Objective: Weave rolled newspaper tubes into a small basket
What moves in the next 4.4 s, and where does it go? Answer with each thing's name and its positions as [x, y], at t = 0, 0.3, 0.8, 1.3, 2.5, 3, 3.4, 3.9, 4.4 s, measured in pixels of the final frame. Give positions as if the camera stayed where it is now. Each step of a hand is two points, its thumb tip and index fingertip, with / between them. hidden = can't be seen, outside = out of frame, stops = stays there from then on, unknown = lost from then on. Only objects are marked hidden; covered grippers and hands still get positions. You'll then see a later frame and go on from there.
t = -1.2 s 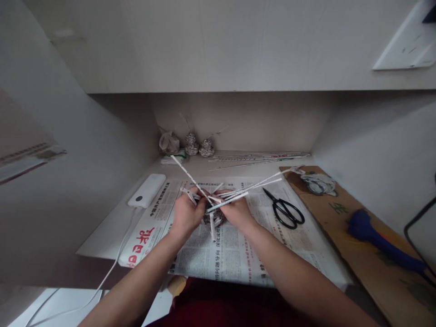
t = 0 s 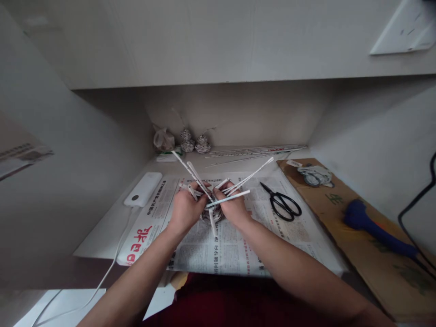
right hand: [214, 189]/[216, 191] [218, 187]/[220, 191] [215, 189]/[217, 191] [213, 191]/[214, 192] [213, 193]/[216, 187] [216, 194]/[217, 186] [217, 194]/[218, 188] [213, 193]/[215, 193] [215, 201]/[214, 202]

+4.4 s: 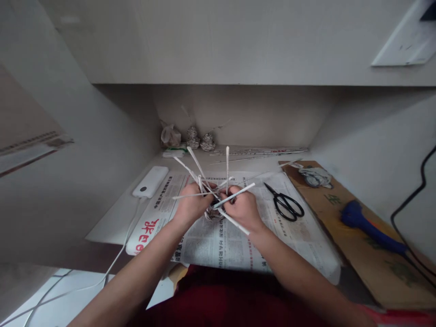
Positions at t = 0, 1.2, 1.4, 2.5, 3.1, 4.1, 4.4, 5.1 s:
woven newspaper basket with tube spokes: [215, 207] [226, 198] stops
left hand: [210, 194]/[216, 188] [223, 184]/[223, 184] [222, 185]/[223, 184] [220, 187]/[223, 184] [221, 184]/[224, 180] stops
right hand: [221, 195]/[220, 195] [230, 178]/[231, 179] [227, 183]/[228, 181] [227, 188]/[227, 185] [227, 188]/[227, 183] [226, 185]/[227, 181] stops

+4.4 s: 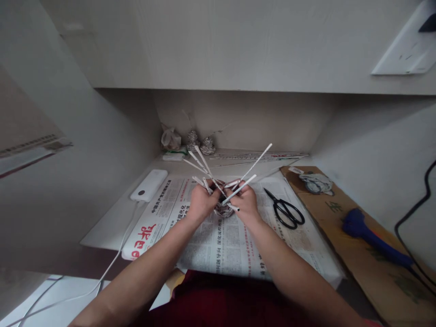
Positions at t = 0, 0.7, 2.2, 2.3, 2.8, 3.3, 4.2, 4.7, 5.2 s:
right hand: [225, 189]/[227, 187] [225, 189]/[227, 188] [227, 193]/[228, 189] [227, 193]/[229, 190] [227, 190]/[231, 188] [228, 191]/[231, 187] [234, 185]/[227, 181] [229, 190]/[224, 191] [227, 190]/[223, 188]

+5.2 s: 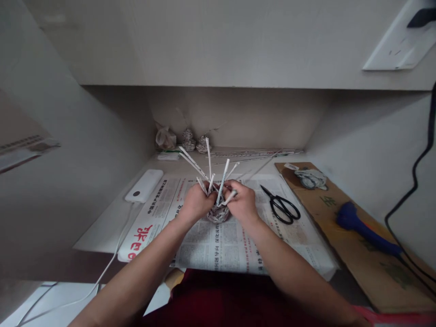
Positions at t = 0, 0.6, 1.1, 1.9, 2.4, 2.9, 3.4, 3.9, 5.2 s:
left hand: [215, 193]/[220, 189] [217, 196]/[221, 191] [213, 195]/[214, 196] [213, 199]/[218, 199] [212, 199]/[217, 199] [211, 200]/[217, 199] [213, 199]/[220, 199] [211, 201]/[218, 200] [211, 187]/[212, 188]
right hand: [224, 188]/[220, 186] [223, 190]/[220, 187] [219, 191]/[220, 192] [227, 177]/[227, 182] [217, 189]/[218, 190] [218, 187]/[218, 193] [217, 191]/[219, 193] [217, 192]/[217, 190] [223, 196]/[218, 190]

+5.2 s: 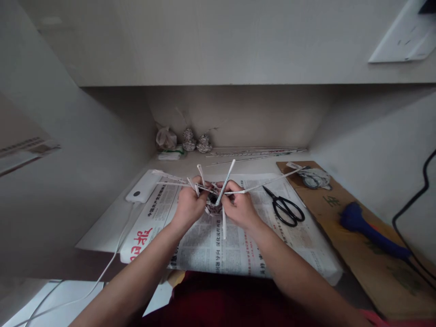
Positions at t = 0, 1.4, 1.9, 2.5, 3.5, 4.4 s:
woven newspaper basket with tube spokes: [214, 202] [220, 190] stops
left hand: [210, 187]/[211, 188] [217, 180]/[219, 179] [217, 180]/[220, 179] [219, 179]/[220, 179] [218, 180]/[219, 179] [219, 183]/[222, 179]
right hand: [222, 196]/[217, 190] [227, 182]/[229, 184] [222, 179]/[221, 182] [225, 183]/[223, 177] [225, 181]/[227, 178] [229, 176]/[230, 178]

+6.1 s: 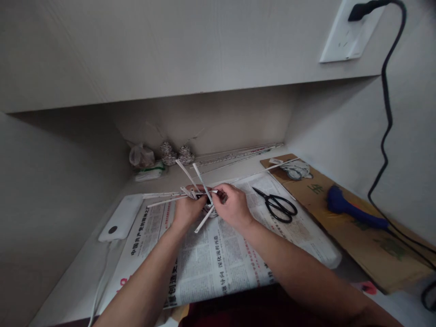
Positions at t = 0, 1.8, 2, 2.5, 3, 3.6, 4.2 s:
woven newspaper basket with tube spokes: [209, 204] [215, 218] [215, 219] [215, 219] [212, 218] stops
blue hot glue gun: [349, 208] [265, 212] [257, 209] [251, 213] [246, 218] [242, 223] [243, 221]
left hand: [207, 194]/[209, 190] [212, 204]/[212, 199] [212, 205]/[212, 200] [211, 204]/[214, 200] [209, 204]/[214, 201] stops
right hand: [215, 194]/[213, 193] [267, 228]/[257, 222] [258, 227]/[253, 225] [254, 227]/[246, 216] [250, 232]/[246, 218] [255, 234]/[246, 221] [256, 235]/[251, 228]

